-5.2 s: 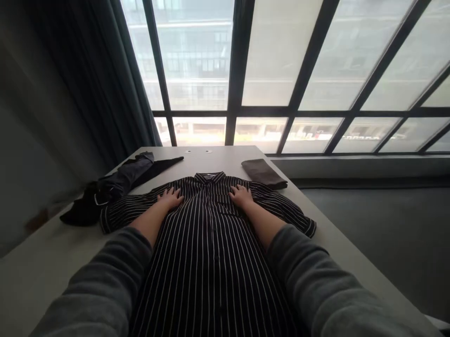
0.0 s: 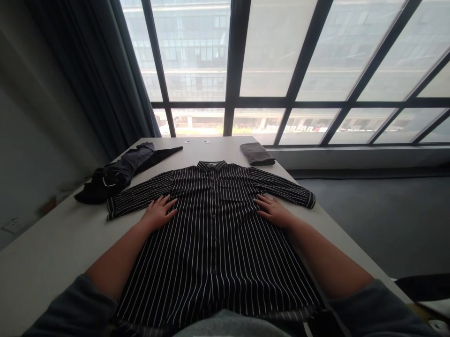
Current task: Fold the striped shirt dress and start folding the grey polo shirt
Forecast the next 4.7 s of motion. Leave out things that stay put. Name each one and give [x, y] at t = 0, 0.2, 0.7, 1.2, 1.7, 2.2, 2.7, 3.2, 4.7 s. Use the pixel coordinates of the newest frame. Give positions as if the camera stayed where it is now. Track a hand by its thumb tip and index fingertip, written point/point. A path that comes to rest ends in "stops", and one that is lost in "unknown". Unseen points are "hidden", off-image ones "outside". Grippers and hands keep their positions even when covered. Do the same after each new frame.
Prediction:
left hand: [175, 210]/[176, 199] [178, 207]/[177, 196] [182, 229]/[184, 213] [183, 244]/[193, 231] [216, 176]/[213, 171] [215, 175]/[210, 170] [214, 176]/[213, 172] [205, 167]/[206, 164] [199, 149]/[196, 145]
right hand: [257, 212]/[253, 200] [259, 205]/[255, 196] [260, 213]/[254, 201] [246, 230]/[240, 224] [215, 173]/[215, 167] [219, 172]/[220, 167] [217, 174]/[215, 167] [216, 172]/[217, 168] [221, 150]/[224, 147]

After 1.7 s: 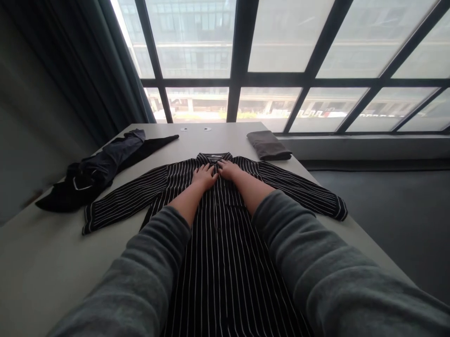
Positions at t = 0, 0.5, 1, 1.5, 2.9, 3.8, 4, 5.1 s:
left hand: [218, 173]/[214, 166] [216, 172]/[210, 164] [214, 172]/[214, 166] [204, 161]/[205, 157] [196, 139]/[192, 134] [196, 147]/[197, 142] [199, 146]/[197, 145] [162, 178]/[163, 171]
right hand: [216, 169]/[216, 161] [220, 167]/[222, 160] [218, 169]/[217, 161] [217, 167]/[219, 162] [225, 141]/[228, 137] [229, 149]/[228, 145] [228, 149]/[228, 151] [259, 174]/[260, 170]

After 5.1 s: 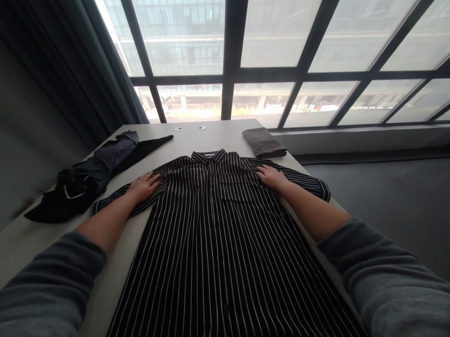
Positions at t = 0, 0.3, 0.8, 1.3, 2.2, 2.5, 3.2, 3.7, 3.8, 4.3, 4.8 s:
black striped shirt dress: [214, 225] [214, 226] [217, 227] [219, 233] [219, 242] [219, 250] [219, 246] [217, 252] [217, 249] [218, 258] [218, 253]
left hand: [159, 180]/[160, 173] [155, 181]/[152, 174] [120, 205]/[116, 196] [129, 211]/[127, 197] outside outside outside outside outside outside outside
right hand: [256, 172]/[256, 167] [263, 170]/[266, 166] [288, 179]/[290, 173] [281, 208]/[275, 195] outside/[306, 336] outside outside outside outside outside outside/[242, 321]

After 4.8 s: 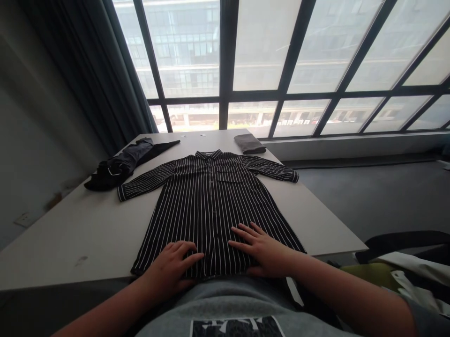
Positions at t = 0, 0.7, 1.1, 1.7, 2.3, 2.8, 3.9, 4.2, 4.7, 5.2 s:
left hand: [188, 275]/[203, 255] [182, 283]/[188, 283] [189, 198]/[190, 201] [190, 174]/[185, 170] [224, 181]/[223, 176] [259, 182]/[257, 178] [264, 206]/[268, 196] [238, 188]/[241, 180] [223, 184]/[227, 184] [220, 183]/[222, 178]
right hand: [247, 273]/[227, 242] [204, 174]/[202, 171] [207, 176]/[207, 169] [230, 226]/[224, 211] [284, 173]/[294, 173] [292, 167]/[294, 167] [219, 173]/[220, 167] [254, 171]/[251, 165] [258, 176]/[258, 176] [252, 178]/[247, 172]

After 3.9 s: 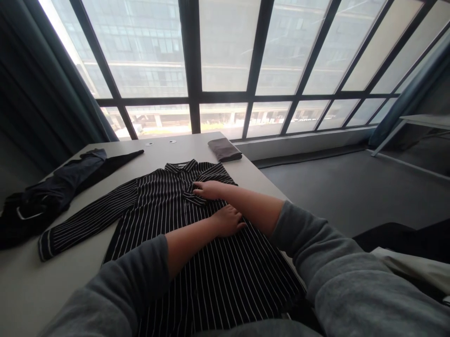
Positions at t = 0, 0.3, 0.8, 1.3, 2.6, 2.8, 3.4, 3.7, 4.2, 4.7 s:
left hand: [247, 225]/[249, 211] [216, 206]/[219, 195] [199, 203]/[204, 202] [194, 202]/[198, 195] [142, 201]/[137, 194] [67, 221]/[60, 221] [72, 232]/[47, 226] [73, 231]/[58, 235] [73, 230]/[53, 220] [82, 193]/[78, 191]
right hand: [192, 191]/[193, 182] [232, 183]/[228, 175] [236, 186]/[237, 185] [230, 191]/[224, 183] [230, 194]/[226, 186] [230, 195]/[226, 187] [226, 232]/[221, 215] [233, 265]/[224, 243] [231, 265]/[222, 243] [230, 265]/[223, 243]

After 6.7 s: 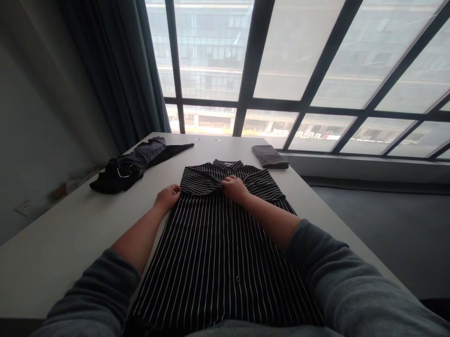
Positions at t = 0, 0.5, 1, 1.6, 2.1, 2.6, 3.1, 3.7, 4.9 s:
left hand: [179, 193]/[180, 191] [178, 192]/[179, 191] [185, 191]/[188, 189] [184, 194]/[184, 193] [181, 196]/[181, 190] [179, 191]/[178, 184] [178, 190]/[177, 184] [174, 249]/[181, 230] [157, 272]/[165, 248]
right hand: [225, 189]/[221, 188] [229, 204]/[227, 204] [227, 197]/[218, 192] [216, 199]/[213, 188] [214, 195]/[211, 186] [213, 191]/[210, 182] [213, 189]/[210, 181] [269, 209]/[265, 198] [275, 213]/[272, 203]

